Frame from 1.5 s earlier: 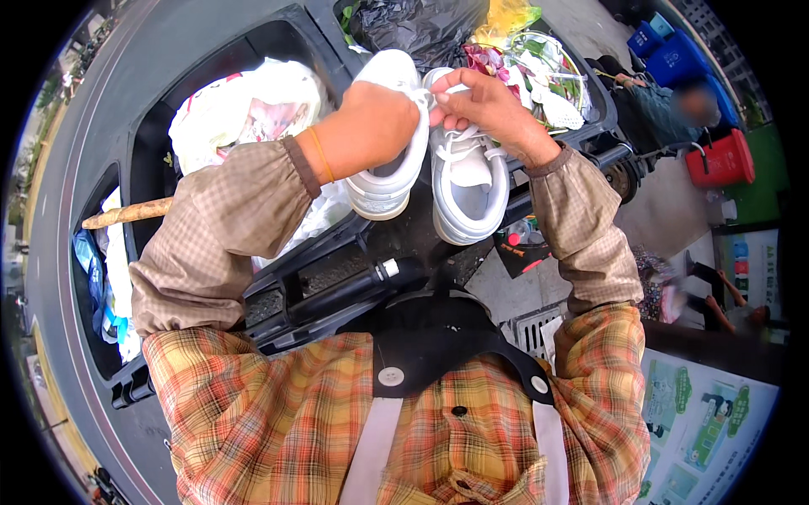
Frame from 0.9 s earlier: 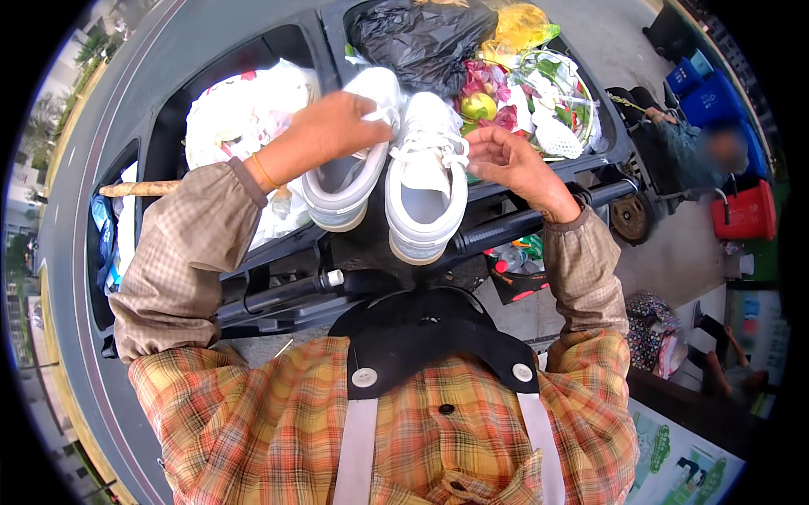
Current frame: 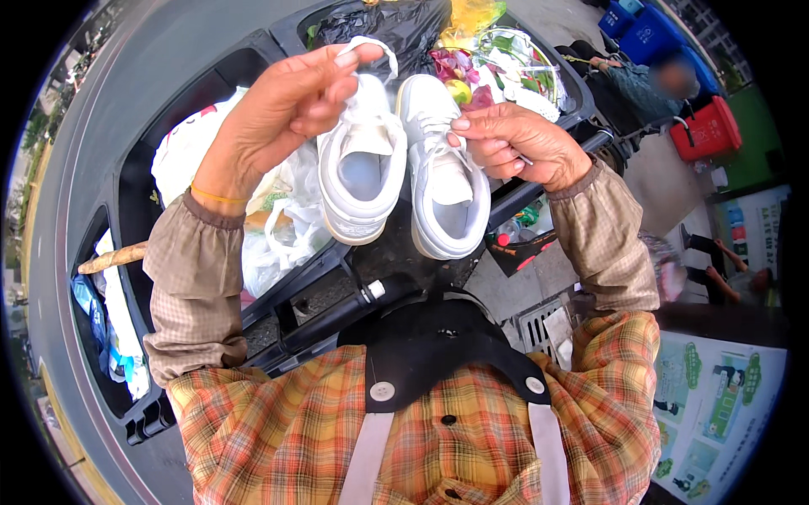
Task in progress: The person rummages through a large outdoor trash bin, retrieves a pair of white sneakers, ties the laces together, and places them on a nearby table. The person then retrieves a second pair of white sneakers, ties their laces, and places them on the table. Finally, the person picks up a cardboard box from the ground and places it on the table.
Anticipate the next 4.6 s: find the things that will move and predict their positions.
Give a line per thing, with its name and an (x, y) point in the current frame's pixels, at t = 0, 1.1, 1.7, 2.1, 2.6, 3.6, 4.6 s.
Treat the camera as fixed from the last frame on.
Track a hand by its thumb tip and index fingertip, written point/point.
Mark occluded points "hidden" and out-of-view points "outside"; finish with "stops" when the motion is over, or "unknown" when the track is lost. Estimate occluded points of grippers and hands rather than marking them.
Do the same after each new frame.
white sneaker: (360, 158) (381, 160) (372, 164) (372, 165) (373, 168) (382, 121) (390, 105)
white sneaker: (442, 170) (454, 195) (446, 195) (452, 195) (445, 193) (451, 183) (480, 170)
left hand: (348, 58)/(376, 58) (470, 157)/(466, 153) (483, 102)/(489, 116) (496, 85)/(502, 103) (462, 73)/(472, 84) (398, 165)/(392, 163) (458, 141)/(460, 135)
right hand: (462, 127)/(457, 142) (477, 109)/(467, 134) (487, 156)/(485, 167) (493, 140)/(492, 144) (453, 165)/(482, 104) (448, 163)/(443, 155) (483, 83)/(473, 95)

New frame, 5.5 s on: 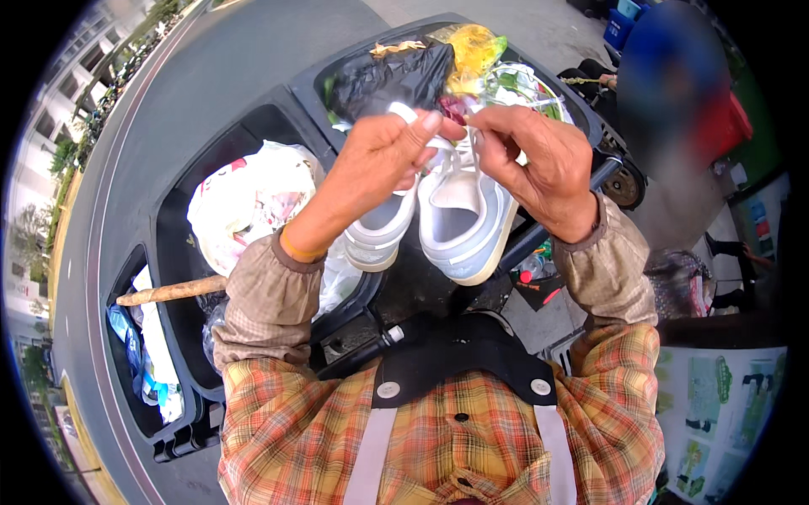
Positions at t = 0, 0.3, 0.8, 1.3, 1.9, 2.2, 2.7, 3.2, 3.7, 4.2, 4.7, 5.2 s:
white sneaker: (383, 215) (382, 218) (382, 201) (387, 222) (392, 196) (378, 224) (380, 212) (387, 205) (400, 208) (397, 214) (395, 209) (400, 203)
white sneaker: (465, 208) (451, 235) (458, 237) (465, 231) (457, 237) (452, 229) (449, 241) (455, 232) (459, 241) (459, 239) (456, 236) (459, 227)
left hand: (439, 117)/(458, 141) (443, 119)/(462, 136) (429, 97)/(439, 98) (476, 168)/(472, 161) (443, 106)/(442, 121) (468, 158)/(479, 165) (500, 143)/(517, 134) (416, 80)/(420, 62) (376, 165)/(371, 157) (430, 159)/(446, 159) (434, 166)/(448, 166) (391, 154)/(401, 150)
right hand: (491, 134)/(492, 122) (477, 157)/(473, 149) (456, 145)/(447, 127) (459, 77)/(433, 69) (473, 154)/(456, 166) (419, 167)/(409, 153) (427, 170)/(417, 147) (445, 147)/(433, 169) (459, 148)/(445, 166) (459, 190)/(450, 186) (453, 163)/(449, 150) (477, 182)/(484, 187)

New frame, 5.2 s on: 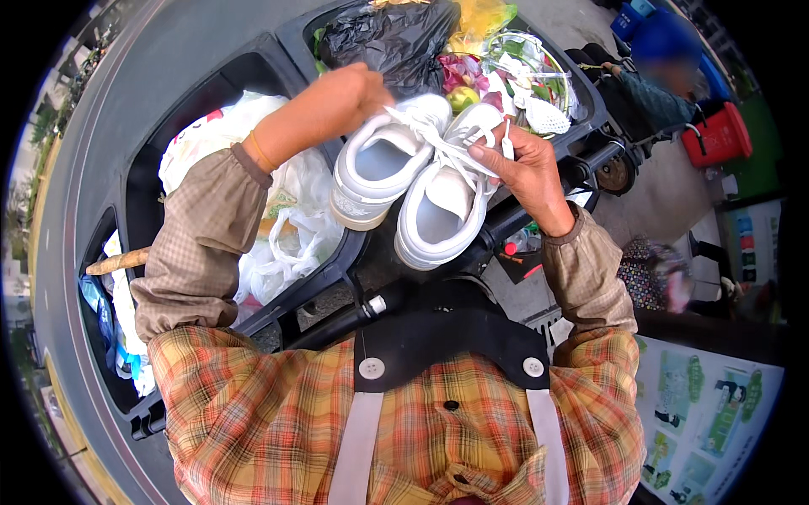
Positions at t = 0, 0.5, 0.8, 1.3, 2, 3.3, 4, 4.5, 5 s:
white sneaker: (386, 159) (370, 168) (376, 161) (374, 161) (376, 175) (385, 162) (374, 168) (376, 164) (542, 296)
white sneaker: (450, 189) (453, 182) (449, 195) (447, 201) (449, 197) (443, 200) (458, 188) (531, 206) (645, 316)
left hand: (379, 105)/(390, 102) (456, 93)/(452, 102) (416, 61)/(417, 80) (411, 96)/(411, 104) (398, 154)/(371, 149) (407, 113)/(411, 109) (403, 155)/(453, 144) (506, 134)/(519, 133) (671, 285)/(673, 274)
right hand: (474, 142)/(482, 148) (455, 24)/(441, 25) (426, 103)/(426, 100) (433, 100)/(433, 114) (432, 113)/(426, 123) (424, 121)/(440, 112) (543, 288)/(540, 288) (551, 335)/(549, 337) (598, 358)/(598, 358)

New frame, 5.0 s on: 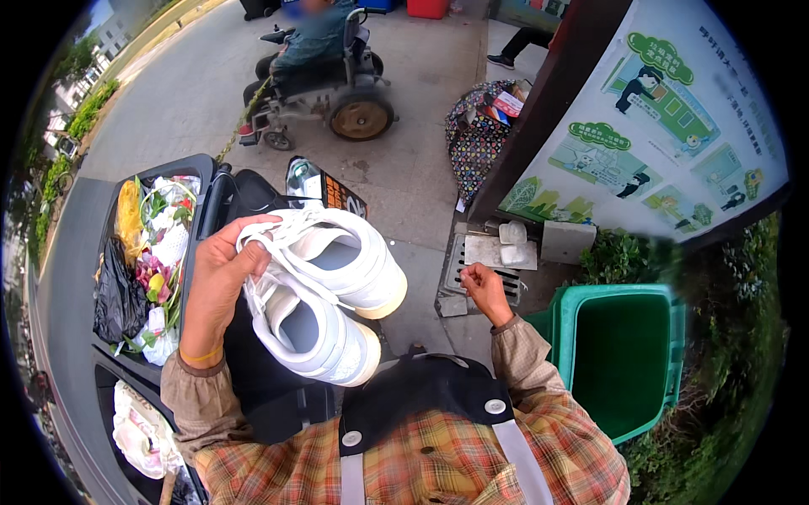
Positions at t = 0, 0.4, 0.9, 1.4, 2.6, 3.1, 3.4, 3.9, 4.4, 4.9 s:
white sneaker: (310, 328) (374, 257) (370, 217) (353, 175) (532, 92) (574, 115) (574, 115) hidden hidden hidden
white sneaker: (339, 259) (390, 196) (378, 155) (363, 129) (532, 51) (571, 69) (571, 69) hidden hidden hidden
left hand: (262, 243)/(272, 220) (383, 198)/(384, 184) (367, 149)/(368, 152) (363, 127)/(360, 134) (537, 43)/(536, 46) (513, 90)/(512, 93) (451, 94)/(446, 98) (504, 111)/(506, 118) (513, 171)/(517, 174) (509, 169)/(509, 171)
right hand: (462, 277)/(463, 277) (537, 215)/(543, 209) (541, 129)/(567, 140) (535, 119)/(550, 129) (538, 138)/(549, 157) (533, 135)/(542, 156) (524, 142)/(536, 161) (473, 137)/(483, 169) (363, 151)/(365, 158) (411, 242)/(416, 258)

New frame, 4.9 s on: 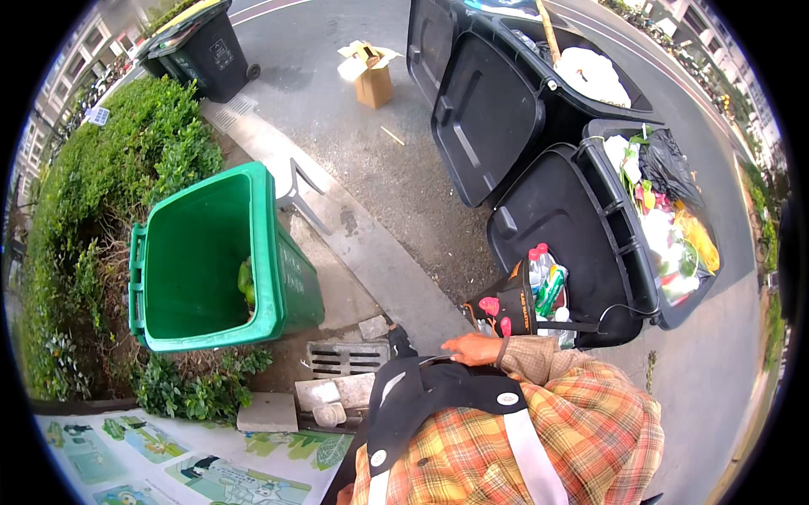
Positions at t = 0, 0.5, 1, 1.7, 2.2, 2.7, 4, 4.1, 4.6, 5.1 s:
thin wooden stick: (392, 135) (392, 135) (392, 135) (392, 135) (392, 135) (390, 147) outside outside hidden hidden
cardboard box with open flaps: (369, 74) (369, 74) (369, 74) (369, 74) (369, 74) (369, 74) (352, 104) (359, 102) (384, 88) (393, 111)
narrow brown cardboard box: hidden (368, 53) (368, 53) (368, 53) (368, 53) (368, 53) (356, 89) (361, 86) (386, 64) (389, 82)
green bag with clear plastic wrap: hidden hidden hidden (365, 49) (365, 49) hidden (355, 89) (361, 88) (382, 95) (388, 115)
left hand: (362, 475)/(361, 473) (330, 337)/(329, 337) (336, 218)/(334, 216) (338, 130)/(338, 127) (346, 128)/(345, 125) (362, 92)/(362, 99) (321, 101)/(325, 104) (327, 94)/(332, 96) (358, 92)/(365, 96) (389, 96)/(387, 104)
right hand: (453, 360)/(442, 347) (426, 254)/(404, 246) (409, 128)/(397, 123) (387, 101)/(388, 104) (395, 152)/(400, 151) (399, 158)/(400, 157) outside outside (383, 81)/(387, 79) (366, 104)/(366, 110)

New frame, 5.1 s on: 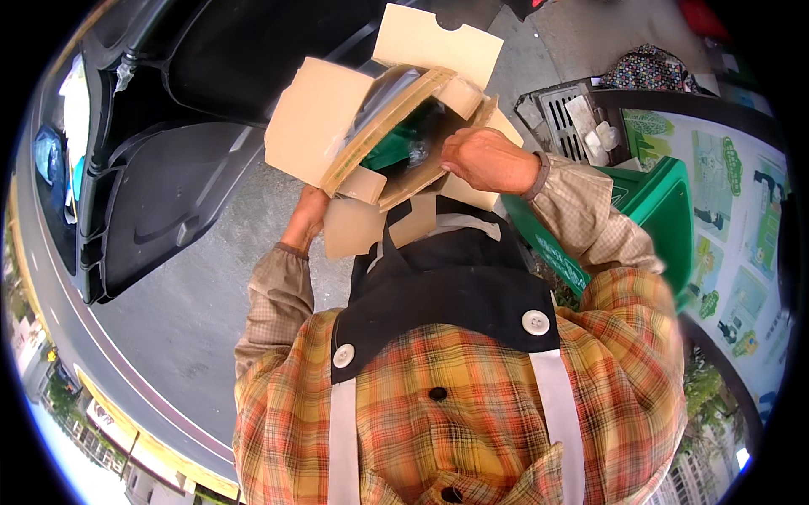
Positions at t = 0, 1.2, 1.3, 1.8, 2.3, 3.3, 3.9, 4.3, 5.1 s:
cardboard box with open flaps: (392, 139) outside outside outside outside outside outside (647, 10) (645, 16)
narrow brown cardboard box: (407, 139) (557, 21) (543, 17) outside outside outside (627, 1) (666, 21) (686, 25)
green bag with clear plastic wrap: (394, 148) (518, 32) (527, 25) outside hidden hidden hidden hidden hidden
left hand: (335, 177)/(343, 175) (464, 20)/(469, 16) (457, 19)/(459, 20) outside/(461, 6) (469, 2)/(464, 6) (472, 22)/(470, 20) (529, 24)/(516, 30) (568, 18)/(560, 20) (572, 21)/(565, 21)
right hand: (448, 168)/(455, 163) (524, 48)/(508, 27) (537, 32)/(521, 11) outside unknown

